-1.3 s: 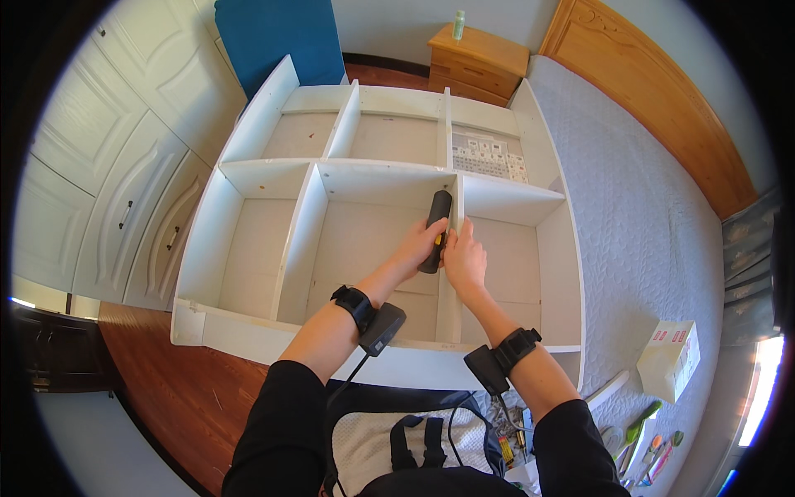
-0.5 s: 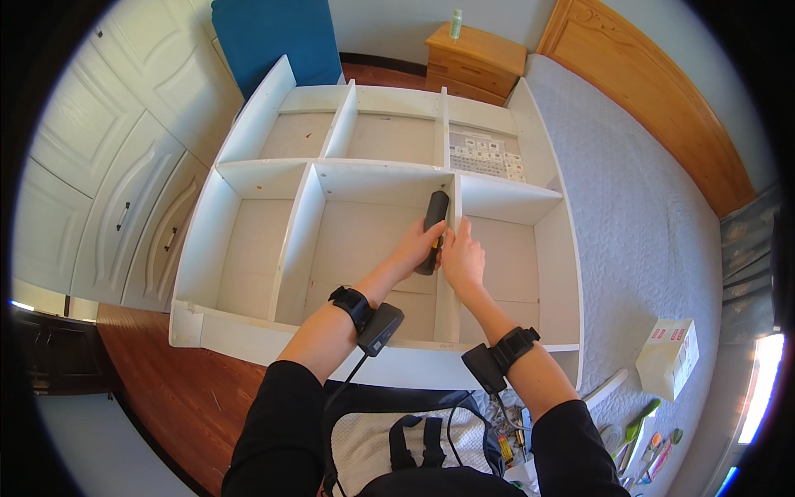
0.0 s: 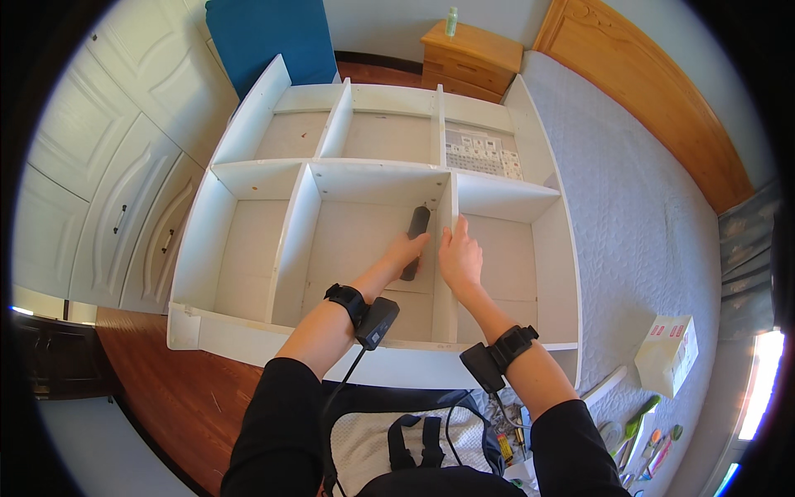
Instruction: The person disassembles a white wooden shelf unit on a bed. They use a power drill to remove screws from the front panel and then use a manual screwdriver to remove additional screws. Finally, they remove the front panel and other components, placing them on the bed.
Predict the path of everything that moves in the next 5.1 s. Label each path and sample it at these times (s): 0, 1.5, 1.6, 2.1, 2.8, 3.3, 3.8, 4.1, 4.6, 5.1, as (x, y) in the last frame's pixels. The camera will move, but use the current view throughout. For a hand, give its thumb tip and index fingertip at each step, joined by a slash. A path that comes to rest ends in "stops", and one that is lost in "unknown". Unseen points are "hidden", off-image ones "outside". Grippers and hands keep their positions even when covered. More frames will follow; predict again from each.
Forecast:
black electric screwdriver: (415, 242) (569, 396) stops
blue-handled screwdriver: hidden (572, 346) (572, 346) (572, 346) (562, 365) (448, 417) (416, 391) (419, 393) (425, 400) (434, 390)
left hand: (429, 235)/(421, 249) (359, 341)/(354, 318) (360, 342)/(352, 319) (343, 339)/(341, 319) (350, 373)/(358, 362) (450, 412)/(451, 425) (418, 390)/(417, 407) (421, 389)/(420, 405) (427, 381)/(431, 401) (424, 371)/(433, 399)
right hand: (445, 230)/(459, 218) (582, 380)/(601, 368) (576, 374)/(593, 358) (540, 388)/(543, 383) (571, 355)/(569, 357) (452, 372)/(438, 377) (424, 362)/(408, 364) (427, 361)/(411, 362) (434, 373)/(410, 371) (440, 363)/(418, 373)

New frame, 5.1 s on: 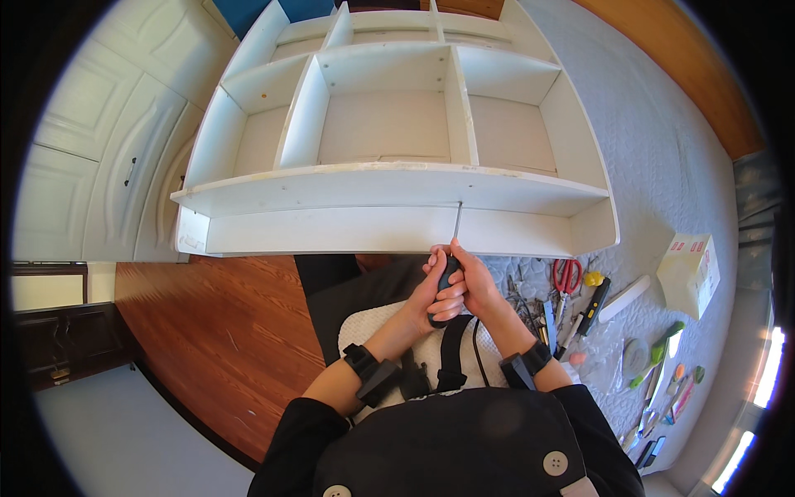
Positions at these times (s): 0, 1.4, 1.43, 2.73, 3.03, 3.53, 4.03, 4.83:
blue-handled screwdriver: (450, 261) (298, 264) (294, 262) (344, 315) (348, 314) (349, 312) (356, 308) (375, 294)
white wooden shelf unit: (391, 124) (378, 115) (375, 117) (358, 143) stops
metal screw: (461, 203) (461, 203) (461, 203) (461, 203) (461, 203) (461, 203) (461, 203) (395, 228)
left hand: (439, 247)/(450, 278) (304, 244)/(320, 241) (302, 244)/(316, 243) (321, 317)/(346, 319) (348, 322)/(362, 316) (354, 321)/(368, 315) (352, 313)/(374, 316) (392, 304)/(384, 312)
right hand: (456, 239)/(433, 253) (613, 208)/(617, 214) (611, 211)/(616, 220) (540, 291)/(532, 277) (400, 307)/(392, 289) (501, 371)/(474, 364) (372, 281)/(374, 297) (427, 230)/(430, 209)

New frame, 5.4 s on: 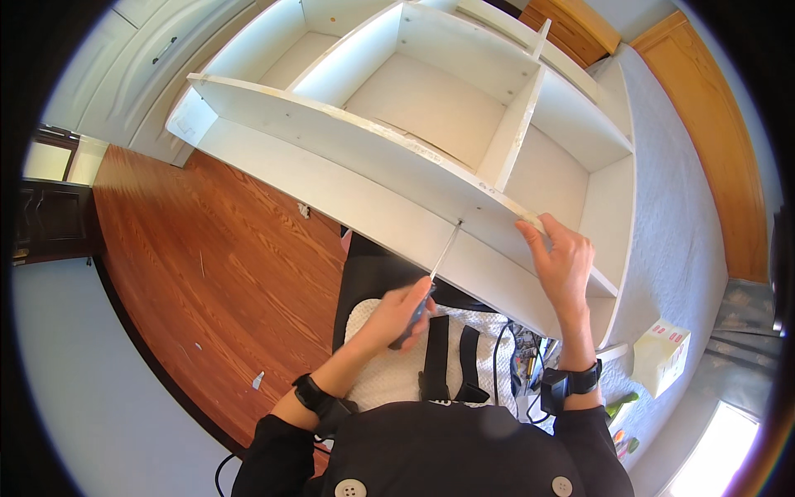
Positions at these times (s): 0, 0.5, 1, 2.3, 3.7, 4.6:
blue-handled screwdriver: (430, 285) (429, 284) (423, 284) (449, 281) stops
metal screw: (461, 221) (462, 221) (462, 222) (486, 220) stops
left hand: (425, 279)/(426, 315) (412, 267)/(422, 303) (423, 299)/(411, 305) (437, 275)/(445, 312) (438, 281)/(442, 312) (451, 302)/(441, 318)
right hand: (520, 224)/(541, 236) (515, 238)/(519, 234) (432, 256)/(414, 265) (459, 254)/(431, 261) (457, 253)/(425, 259) (458, 251)/(424, 258)

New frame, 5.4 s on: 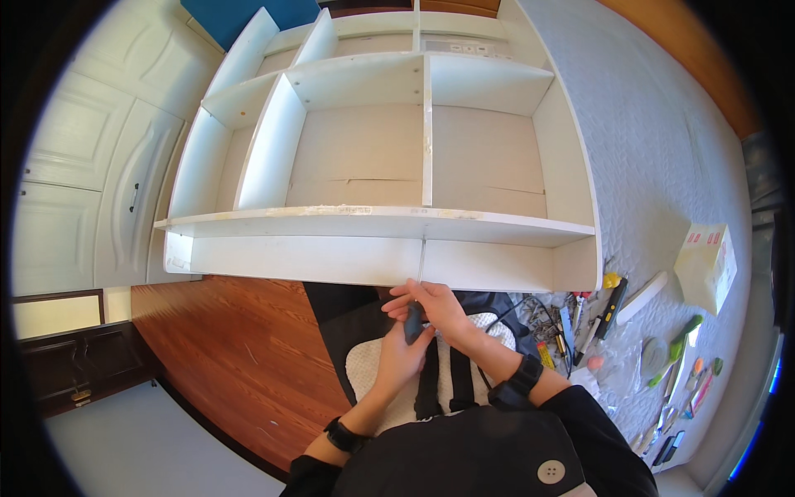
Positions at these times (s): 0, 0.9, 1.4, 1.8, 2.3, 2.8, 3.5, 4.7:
left hand: (432, 325)/(427, 334) (429, 321)/(427, 333) (428, 321)/(426, 329) (413, 318)/(423, 333) (402, 317)/(423, 330) (415, 316)/(421, 333) (423, 327)/(409, 319) (416, 333)/(410, 327)

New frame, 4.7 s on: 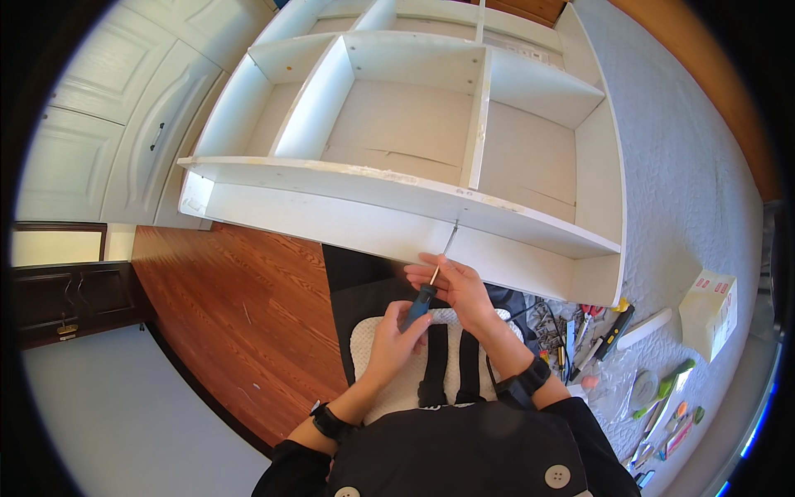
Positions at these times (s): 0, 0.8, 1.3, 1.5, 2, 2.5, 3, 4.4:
blue-handled screwdriver: (427, 291) (438, 291) (437, 293) (435, 292) (431, 293) (443, 296) (445, 297) (433, 296)
left hand: (428, 316)/(422, 310) (428, 307)/(440, 322) (437, 302)/(438, 317) (440, 301)/(435, 308) (434, 303)/(434, 308) (434, 311)/(442, 316) (437, 318)/(447, 314) (418, 295)/(439, 311)
right hand: (442, 256)/(422, 258) (447, 259)/(430, 258) (449, 258)/(433, 258) (447, 257)/(436, 258) (446, 256)/(434, 257) (453, 253)/(440, 255) (451, 254)/(442, 254) (455, 226)/(441, 226)

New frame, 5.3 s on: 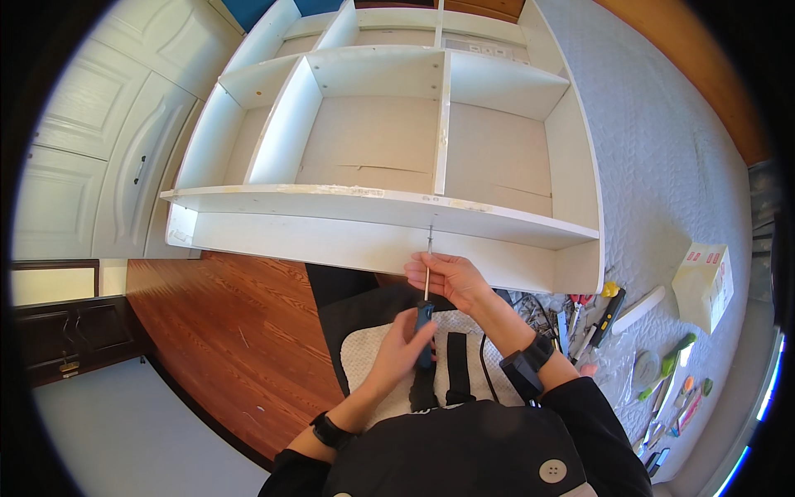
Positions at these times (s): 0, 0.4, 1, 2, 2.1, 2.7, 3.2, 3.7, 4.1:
blue-handled screwdriver: (426, 306) (425, 307) (425, 308) (419, 305) (417, 306) (428, 323) (465, 315) (462, 314) (457, 314)
left hand: (429, 321)/(428, 318) (418, 317)/(434, 318) (424, 334)/(434, 327) (418, 315)/(432, 319) (416, 314)/(431, 319) (425, 330)/(439, 348) (432, 239)/(418, 249) (426, 227)/(417, 238) (438, 241)/(422, 247)
right hand: (427, 253)/(413, 258) (424, 251)/(411, 254) (430, 248)/(415, 250) (424, 246)/(423, 256) (425, 246)/(423, 255) (435, 264)/(424, 275) (498, 266)/(483, 272) (494, 266)/(479, 273) (493, 266)/(475, 272)

